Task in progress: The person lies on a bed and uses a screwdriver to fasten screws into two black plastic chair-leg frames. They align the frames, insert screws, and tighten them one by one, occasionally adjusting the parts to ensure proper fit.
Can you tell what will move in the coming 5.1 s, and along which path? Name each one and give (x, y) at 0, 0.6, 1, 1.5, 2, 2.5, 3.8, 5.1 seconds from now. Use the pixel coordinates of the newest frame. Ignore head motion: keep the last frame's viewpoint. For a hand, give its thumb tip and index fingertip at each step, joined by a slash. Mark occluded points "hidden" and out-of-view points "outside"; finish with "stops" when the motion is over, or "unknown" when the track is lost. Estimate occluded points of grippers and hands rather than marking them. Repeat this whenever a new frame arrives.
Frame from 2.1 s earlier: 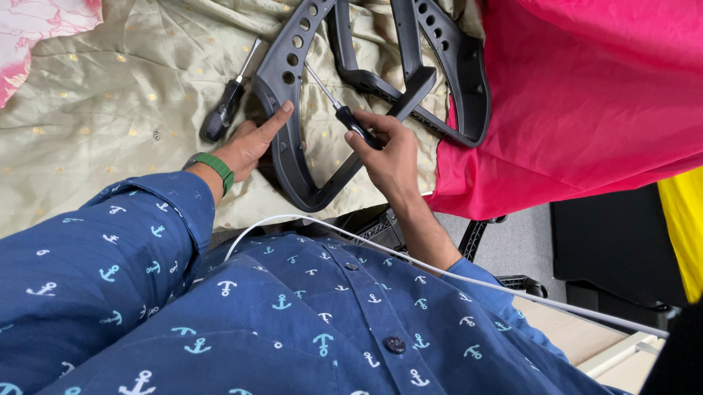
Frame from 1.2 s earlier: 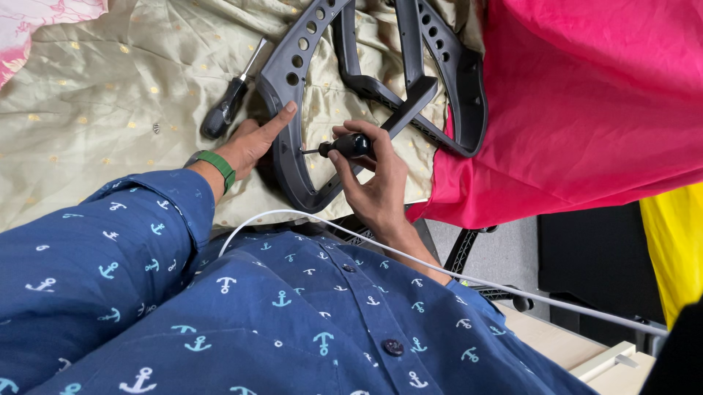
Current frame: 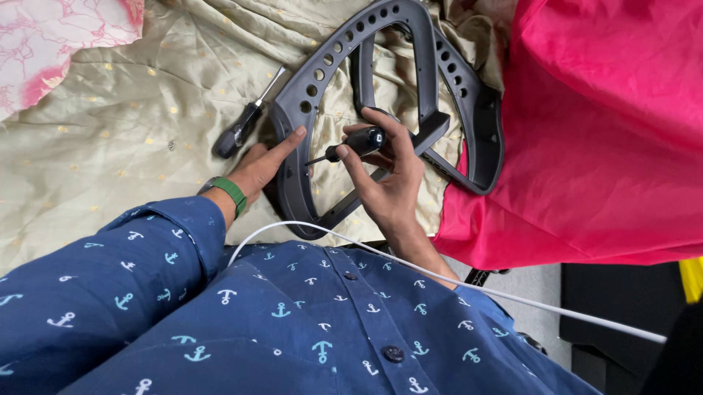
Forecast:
black plastic chair frame with holes: (308, 81) (292, 78) (293, 78) (284, 71) (287, 71) (289, 72) (298, 69) (315, 52)
black-handled screwdriver: (347, 148) (350, 145) (359, 155) (356, 160) (353, 154) (348, 153) (359, 144) (380, 135)
left hand: (300, 132)/(297, 155) (283, 121)/(285, 152) (281, 123)/(268, 150) (283, 117)/(270, 140) (285, 118)/(271, 143) (290, 121)/(277, 141) (312, 124)/(316, 139) (322, 89)/(331, 124)
right hand: (341, 149)/(367, 111) (351, 142)/(377, 110) (360, 152)/(387, 123) (357, 158)/(386, 131) (349, 157)/(373, 124) (347, 154)/(371, 119) (359, 147)/(384, 112) (376, 133)/(411, 88)

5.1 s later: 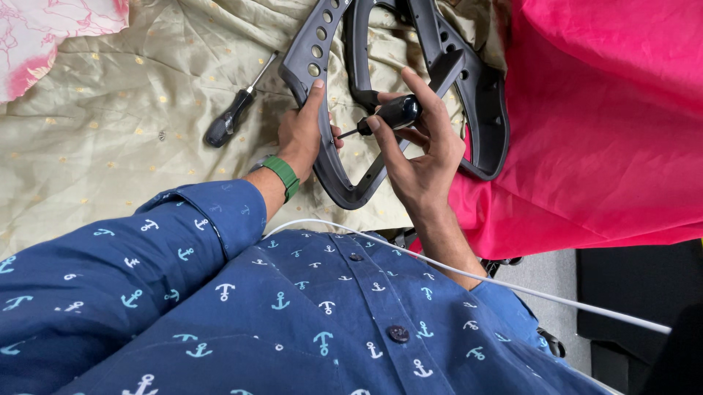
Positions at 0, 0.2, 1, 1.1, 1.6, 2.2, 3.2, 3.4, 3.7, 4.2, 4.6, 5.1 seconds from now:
black plastic chair frame with holes: (311, 43) (312, 42) (312, 41) (312, 41) (311, 41) (312, 44) (307, 59) (304, 64) stops
black-handled screwdriver: (377, 122) (374, 121) (369, 117) (367, 119) (364, 115) (353, 127) (344, 141) (336, 148) (328, 154) (323, 151) (330, 152) (329, 148)
left hand: (318, 80)/(330, 117) (320, 79)/(330, 117) (321, 79)/(332, 118) (321, 80)/(332, 118) (327, 99)/(331, 117) (324, 110)/(326, 122) (313, 117)/(320, 126) (312, 121)/(308, 133) (310, 123)/(310, 132) (310, 123)/(315, 138) (312, 126)/(317, 135) (307, 126)/(308, 135)
right hand: (372, 120)/(408, 69) (370, 117)/(405, 67) (358, 117)/(398, 66) (354, 116)/(384, 67) (366, 116)/(371, 75) (336, 130)/(340, 94) (329, 154)/(321, 122) (339, 159)/(325, 123) (316, 162)/(312, 132) (309, 171)/(297, 146) (321, 162)/(314, 134) (327, 161)/(310, 131)

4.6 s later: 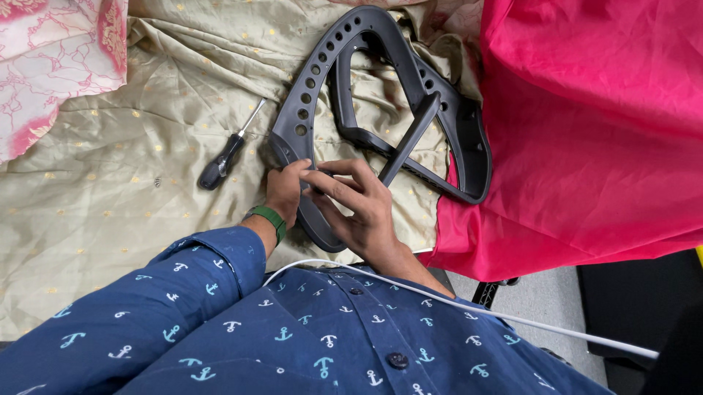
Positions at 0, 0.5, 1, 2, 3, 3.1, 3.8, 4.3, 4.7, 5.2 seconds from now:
black plastic chair frame with holes: (297, 105) (296, 104) (299, 98) (302, 85) (303, 95) stops
black-handled screwdriver: (321, 187) (320, 184) (331, 174) (347, 158) (353, 162) (352, 165) (349, 165) stops
left hand: (304, 159)/(309, 168) (298, 160)/(300, 168) (312, 157)/(316, 163) (319, 150)/(314, 156) (323, 170)/(316, 171) stops
right hand: (313, 196)/(304, 172) (318, 195)/(301, 169) (326, 185)/(319, 154) (348, 163)/(351, 131) (346, 165)/(352, 134) (359, 168)/(356, 137) (360, 166)/(346, 135) (351, 163)/(337, 143) (356, 167)/(343, 137) (346, 175)/(333, 141)

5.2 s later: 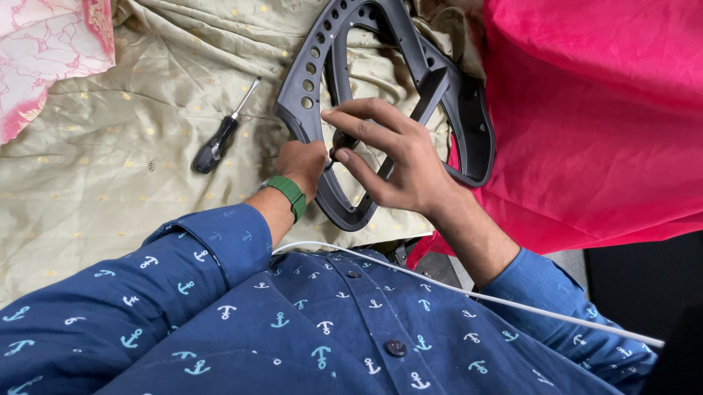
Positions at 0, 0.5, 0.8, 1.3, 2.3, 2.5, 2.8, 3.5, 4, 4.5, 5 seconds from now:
black plastic chair frame with holes: (301, 76) (301, 75) (300, 77) (300, 77) (300, 82) (296, 76) (291, 70) (292, 76) (293, 77) (298, 58) (297, 58)
black-handled screwdriver: (342, 144) (347, 144) (344, 147) (347, 145) (351, 144) (374, 130) (375, 140) (324, 128) (314, 132) (284, 146) hidden
left hand: (321, 152)/(317, 156) (319, 152)/(316, 155) (321, 151)/(316, 155) (324, 150)/(318, 156) (323, 156)/(320, 160) (315, 143)/(319, 149) (298, 140)/(314, 148) (299, 139)/(315, 151) (299, 135)/(316, 150) (298, 145)/(314, 150) (302, 144)/(313, 154)
right hand: (345, 157)/(330, 121) (354, 153)/(342, 121) (342, 147)/(333, 117) (346, 150)/(339, 115) (363, 148)/(352, 114) (389, 126)/(397, 92) (413, 109)/(410, 102) (320, 116)/(314, 84) (307, 129)/(293, 97) (290, 160)/(256, 149) (284, 157)/(278, 141)

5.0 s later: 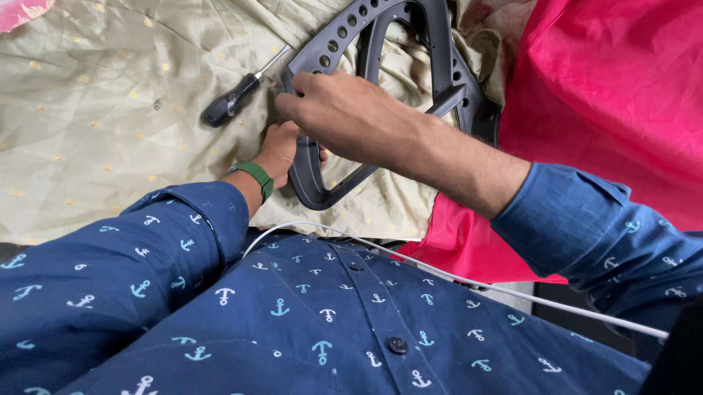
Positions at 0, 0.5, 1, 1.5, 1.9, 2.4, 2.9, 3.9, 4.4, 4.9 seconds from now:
black plastic chair frame with holes: (330, 36) (329, 38) (320, 53) (317, 55) (322, 53) (307, 31) (290, 35) (205, 73) (202, 64) (206, 75)
black-handled screwdriver: hidden hidden hidden hidden (410, 150) (406, 173) (425, 153) (383, 142) (366, 137) (366, 142)
left hand: (312, 123)/(320, 136) (304, 117)/(311, 126) (305, 122)/(313, 139) (306, 126)/(312, 138) (311, 111)/(320, 134) (319, 135)/(326, 142) (316, 116)/(323, 124) (256, 139)/(234, 115) (246, 118)/(219, 98) (234, 114)/(173, 87)
right hand: (301, 132)/(300, 114) (314, 133)/(307, 126) (330, 140)/(324, 133) (334, 154)/(337, 141) (409, 170)/(410, 151) (371, 172)/(386, 174) (391, 159)/(385, 161) (366, 150)/(371, 147) (351, 136)/(363, 131) (354, 147)/(367, 126)

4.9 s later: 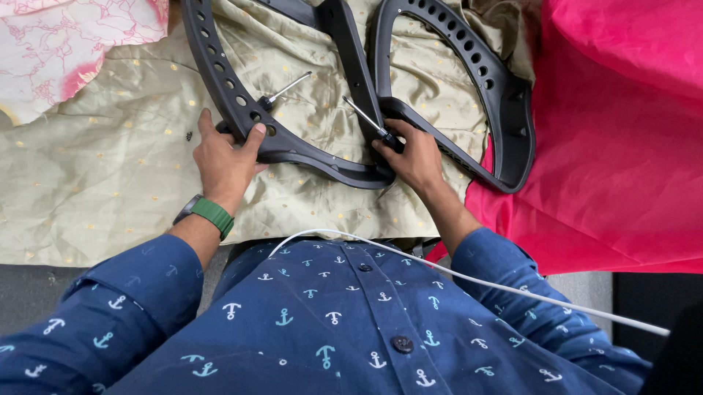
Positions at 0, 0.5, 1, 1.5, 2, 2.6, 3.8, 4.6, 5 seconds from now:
black plastic chair frame with holes: (227, 95) (218, 80) (217, 79) (220, 79) (224, 82) (230, 93) stops
black-handled screwdriver: (388, 137) (391, 160) (387, 153) (379, 147) (365, 147) (360, 155) hidden (361, 167) (353, 167)
left hand: (256, 127)/(202, 111) (323, 143)/(323, 135) (329, 163)/(331, 158) (330, 161)/(335, 153) (332, 161)/(335, 158) (336, 171)/(339, 167) (335, 172)/(339, 175) (333, 170)/(337, 168) (331, 170)/(334, 167)
right hand: (376, 144)/(387, 121) (390, 177)/(389, 160) (392, 164)/(387, 144) (386, 155)/(376, 140) (368, 150)/(377, 144) (370, 154)/(362, 150) (360, 170)/(360, 156) (376, 169)/(368, 158) (370, 168)/(365, 168)

